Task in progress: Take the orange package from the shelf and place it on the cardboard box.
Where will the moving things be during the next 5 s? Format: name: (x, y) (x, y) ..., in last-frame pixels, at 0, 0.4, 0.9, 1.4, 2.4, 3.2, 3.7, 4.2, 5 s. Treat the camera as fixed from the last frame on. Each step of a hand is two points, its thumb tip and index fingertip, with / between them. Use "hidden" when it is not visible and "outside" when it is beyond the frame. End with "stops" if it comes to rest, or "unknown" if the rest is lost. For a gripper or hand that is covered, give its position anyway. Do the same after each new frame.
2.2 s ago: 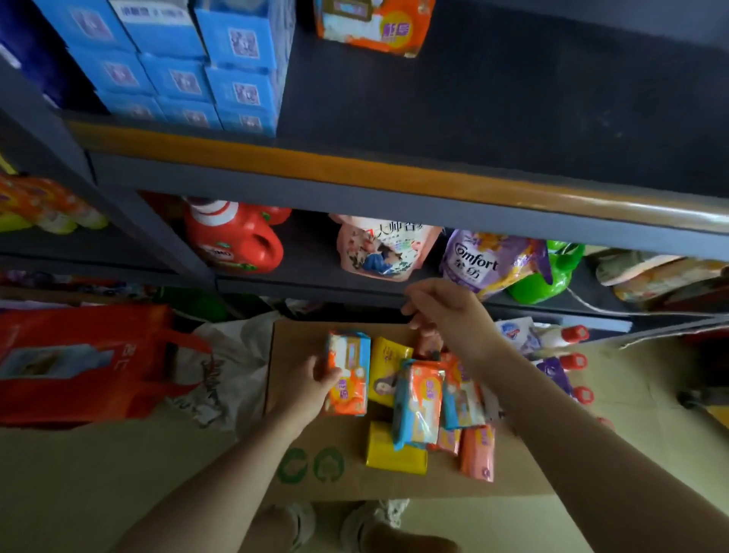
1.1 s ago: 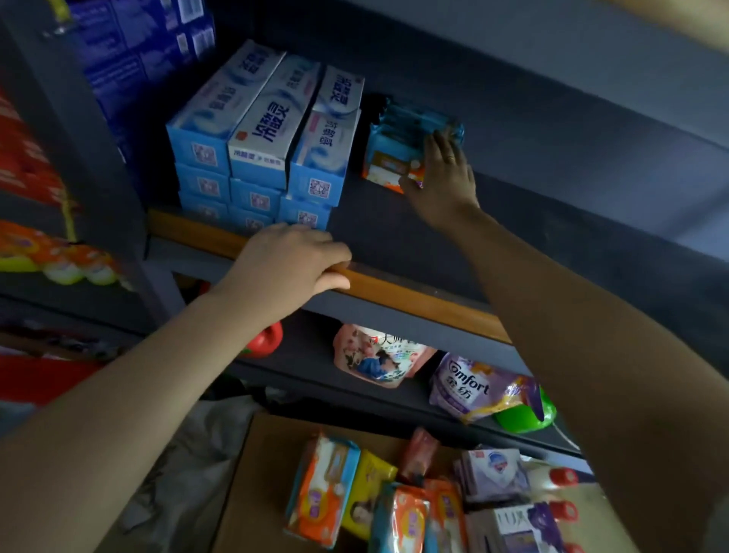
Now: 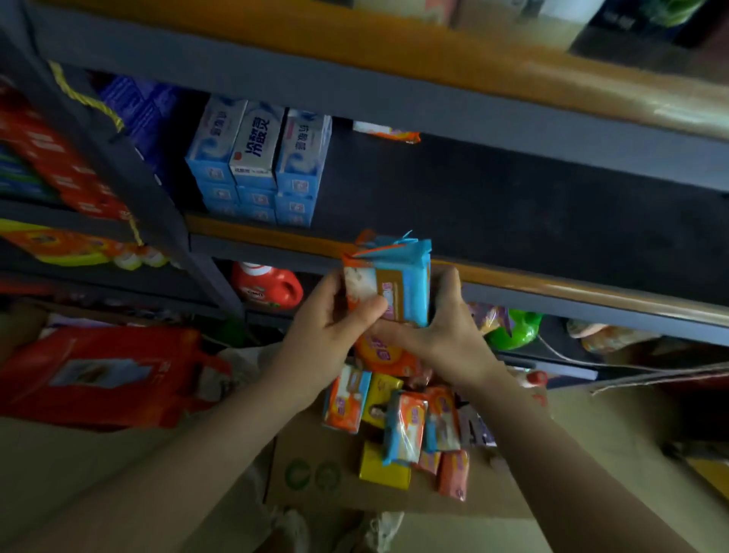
orange and blue soap package: (387, 303) (349, 332) (319, 331) (316, 353) (319, 365) (286, 466) (331, 469) (345, 466) hidden
orange and blue soap package: (382, 239) (413, 323) (421, 323) (416, 367) (384, 373) (342, 485) (359, 465) stops
long blue toothpaste box: (303, 152) (303, 152) (303, 152) (303, 152) (303, 152) hidden hidden hidden (303, 120)
left hand: (395, 301)/(382, 276) (354, 323)/(346, 291) (312, 345)/(308, 294) (308, 339)/(343, 338) (326, 371)/(301, 345) (309, 444)/(292, 422) (347, 450)/(325, 434) (350, 445)/(344, 449) (329, 201)/(324, 163)
right hand: (363, 328)/(409, 285) (392, 311)/(368, 298) (392, 345)/(401, 312) (427, 341)/(383, 348) (374, 376)/(407, 370) (342, 464)/(363, 448) (353, 445)/(378, 434) (374, 432)/(383, 423) (399, 171)/(410, 150)

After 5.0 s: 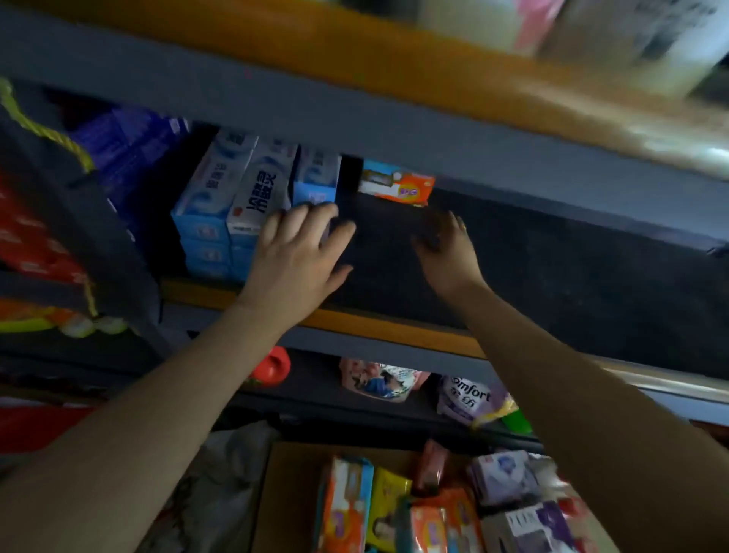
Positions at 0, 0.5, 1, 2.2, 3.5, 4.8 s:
orange and blue soap package: (396, 184) (395, 176) (390, 222) outside outside outside
orange and blue soap package: hidden (401, 148) (397, 190) outside outside outside
long blue toothpaste box: (318, 174) (322, 158) (319, 156) (315, 182) stops
left hand: (339, 265)/(336, 223) (348, 249)/(330, 198) (342, 260)/(316, 224) outside outside (331, 538)/outside
right hand: (415, 234)/(425, 213) (394, 181)/(434, 154) (391, 230)/(420, 198) outside outside outside

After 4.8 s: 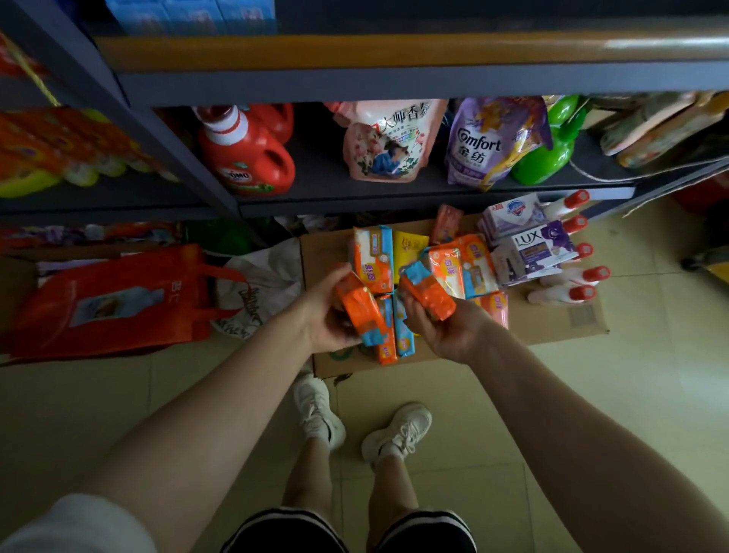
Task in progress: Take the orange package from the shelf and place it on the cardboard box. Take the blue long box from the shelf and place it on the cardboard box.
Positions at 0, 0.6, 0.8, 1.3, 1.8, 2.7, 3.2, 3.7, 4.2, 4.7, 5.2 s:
orange and blue soap package: (361, 309) (458, 323) (475, 308) (469, 260) (457, 264) (441, 270) stops
orange and blue soap package: (427, 290) (509, 349) (518, 345) (493, 257) (475, 246) (477, 265) stops
long blue toothpaste box: outside outside outside outside outside outside outside outside outside (287, 21) (259, 157)
long blue toothpaste box: outside outside outside outside outside outside outside outside outside outside (339, 76)
left hand: (359, 264)/(379, 297) (458, 314)/(452, 309) (478, 305)/(448, 280) (455, 267)/(424, 223) (445, 258)/(424, 247) (385, 279)/(382, 251) (206, 100)/(192, 35) outside outside (289, 5)/(288, 15) (259, 150)/(233, 103)
right hand: (420, 293)/(398, 303) (506, 339)/(514, 339) (515, 334)/(525, 340) (486, 269)/(503, 250) (467, 271)/(485, 236) (448, 278)/(446, 247) (314, 81)/(294, 51) outside outside outside (350, 159)/(320, 108)

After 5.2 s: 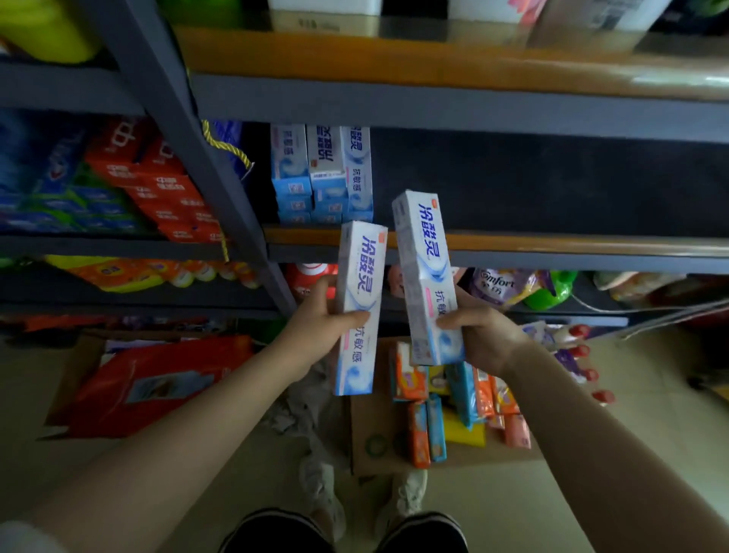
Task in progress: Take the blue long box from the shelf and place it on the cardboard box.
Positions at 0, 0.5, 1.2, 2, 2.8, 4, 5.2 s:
long blue toothpaste box: (360, 308) (345, 347) (350, 346) (367, 385) (353, 443) (365, 427) (365, 427)
long blue toothpaste box: (427, 278) (408, 355) (426, 361) (419, 406) (390, 462) (389, 438) (389, 438)
long blue toothpaste box: (289, 156) (289, 156) (289, 156) (289, 156) (289, 156) (289, 156) (319, 172)
long blue and white toothpaste box: (326, 156) (326, 156) (326, 156) (326, 156) (326, 156) (326, 156) (354, 174)
left hand: (368, 310)/(353, 279) (343, 320)/(370, 332) (361, 353)/(343, 323) (367, 357)/(376, 373) (361, 439)/(361, 431) (352, 375)/(351, 356) (320, 148)/(304, 139)
right hand: (436, 332)/(409, 288) (414, 342)/(389, 369) (413, 367)/(446, 362) (410, 378)/(401, 394) (379, 449)/(392, 446) (401, 324)/(389, 321) (334, 163)/(349, 168)

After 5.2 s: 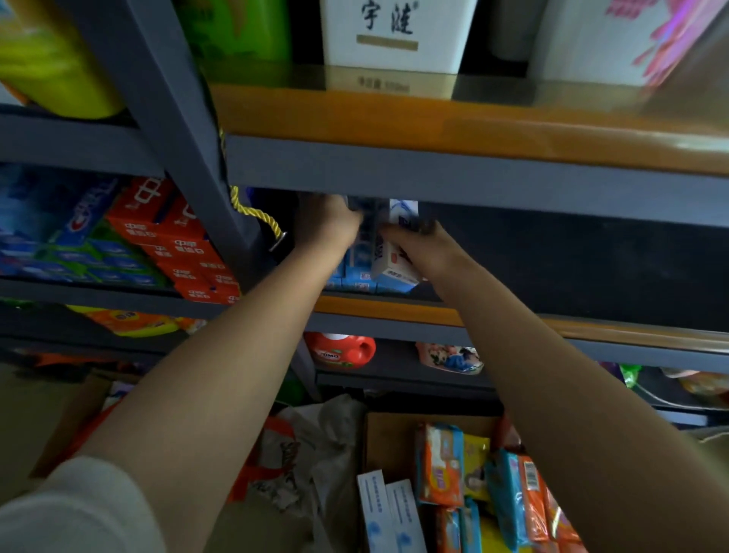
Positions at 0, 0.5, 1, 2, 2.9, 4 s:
long blue toothpaste box: (355, 234) (380, 303) (436, 504) outside outside outside
long blue and white toothpaste box: (396, 242) (436, 320) (489, 482) outside (476, 539) (465, 523)
left hand: (359, 209)/(341, 197) (377, 352)/(347, 317) (411, 531)/(412, 465) outside outside/(377, 534) (393, 523)/(409, 526)
right hand: (374, 227)/(389, 231) (414, 355)/(425, 334) (488, 487)/(488, 439) outside outside/(473, 535) outside/(457, 519)

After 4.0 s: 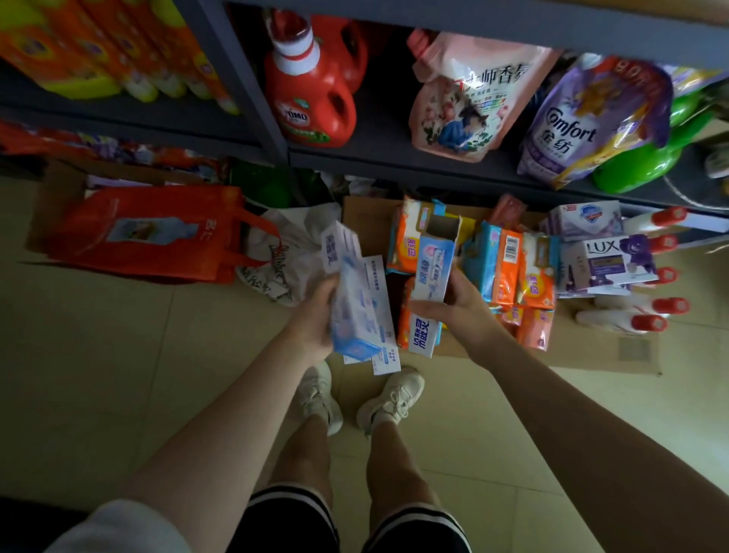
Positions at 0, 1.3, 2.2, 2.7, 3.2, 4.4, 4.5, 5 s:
long blue toothpaste box: (350, 293) (373, 322) stops
long blue and white toothpaste box: (431, 291) (48, 313) outside outside outside outside stops
left hand: (351, 275)/(370, 282) outside outside outside outside outside outside outside
right hand: (408, 307)/(419, 272) outside outside outside outside outside outside outside

